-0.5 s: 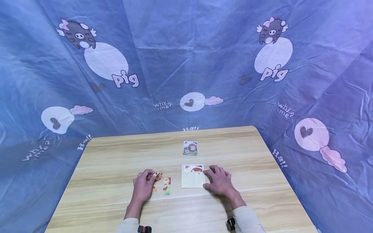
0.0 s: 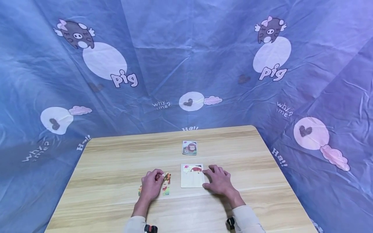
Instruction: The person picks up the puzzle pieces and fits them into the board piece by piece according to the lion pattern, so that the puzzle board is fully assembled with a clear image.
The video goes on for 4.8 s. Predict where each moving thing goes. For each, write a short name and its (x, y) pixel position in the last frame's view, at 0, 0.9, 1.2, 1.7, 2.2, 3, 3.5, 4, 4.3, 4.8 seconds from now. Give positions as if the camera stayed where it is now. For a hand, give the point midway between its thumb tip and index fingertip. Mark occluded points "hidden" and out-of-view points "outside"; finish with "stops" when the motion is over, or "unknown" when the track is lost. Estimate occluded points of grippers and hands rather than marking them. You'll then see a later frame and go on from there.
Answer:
green and orange puzzle piece: (166, 177) (182, 179) (184, 177) (187, 176) stops
left hand: (166, 177) (181, 179) (184, 177) (187, 176) (187, 175) (189, 177) stops

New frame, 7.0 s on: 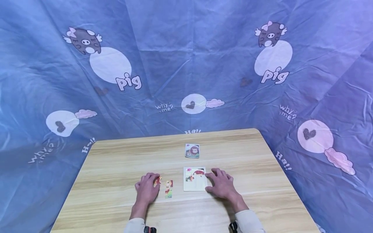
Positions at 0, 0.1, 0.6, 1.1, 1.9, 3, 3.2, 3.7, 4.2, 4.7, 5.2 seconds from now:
red lion mane puzzle piece: (158, 181) (158, 181) (158, 180) (157, 179) (158, 178) (175, 179) (178, 181) (188, 179) (193, 180) (195, 180) (196, 179)
left hand: (162, 182) (161, 182) (163, 180) (162, 181) (161, 178) (178, 179) (182, 180) (190, 180) (195, 179) (198, 179) (198, 179)

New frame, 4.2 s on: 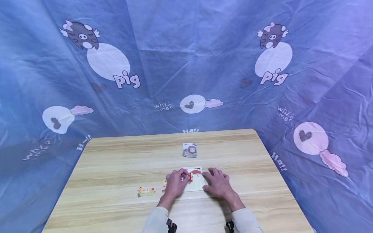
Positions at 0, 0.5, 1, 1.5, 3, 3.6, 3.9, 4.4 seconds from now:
left hand: (192, 178) (195, 177) (195, 177) (196, 179) (193, 180) (178, 181) (168, 184) (165, 187)

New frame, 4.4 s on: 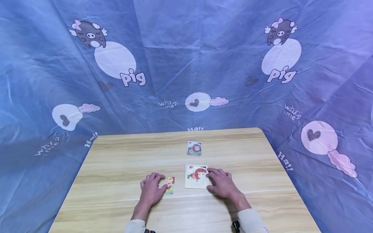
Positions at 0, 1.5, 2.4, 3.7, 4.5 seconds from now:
lion face puzzle piece: (171, 181) (175, 178) (198, 178) (202, 177) (202, 175)
left hand: (169, 183) (175, 179) (197, 178) (204, 177) (206, 178)

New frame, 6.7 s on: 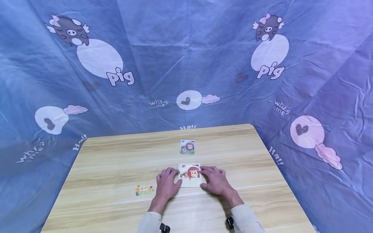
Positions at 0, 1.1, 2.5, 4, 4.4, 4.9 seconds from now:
orange lion cub puzzle piece: (139, 190) (139, 190) (139, 190) (137, 191) (148, 186) (166, 182)
left hand: (184, 178) (166, 183) (141, 191) (139, 191) (149, 185) (168, 182)

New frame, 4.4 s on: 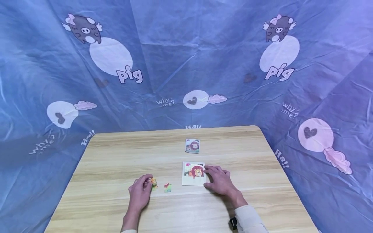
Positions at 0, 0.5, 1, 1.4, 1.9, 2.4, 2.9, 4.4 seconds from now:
orange lion cub puzzle piece: (153, 182) (170, 180) (177, 180) (184, 180) (187, 179) stops
left hand: (154, 181) (173, 179) (180, 179) (187, 180) (190, 179) (191, 178) (191, 178) (187, 179)

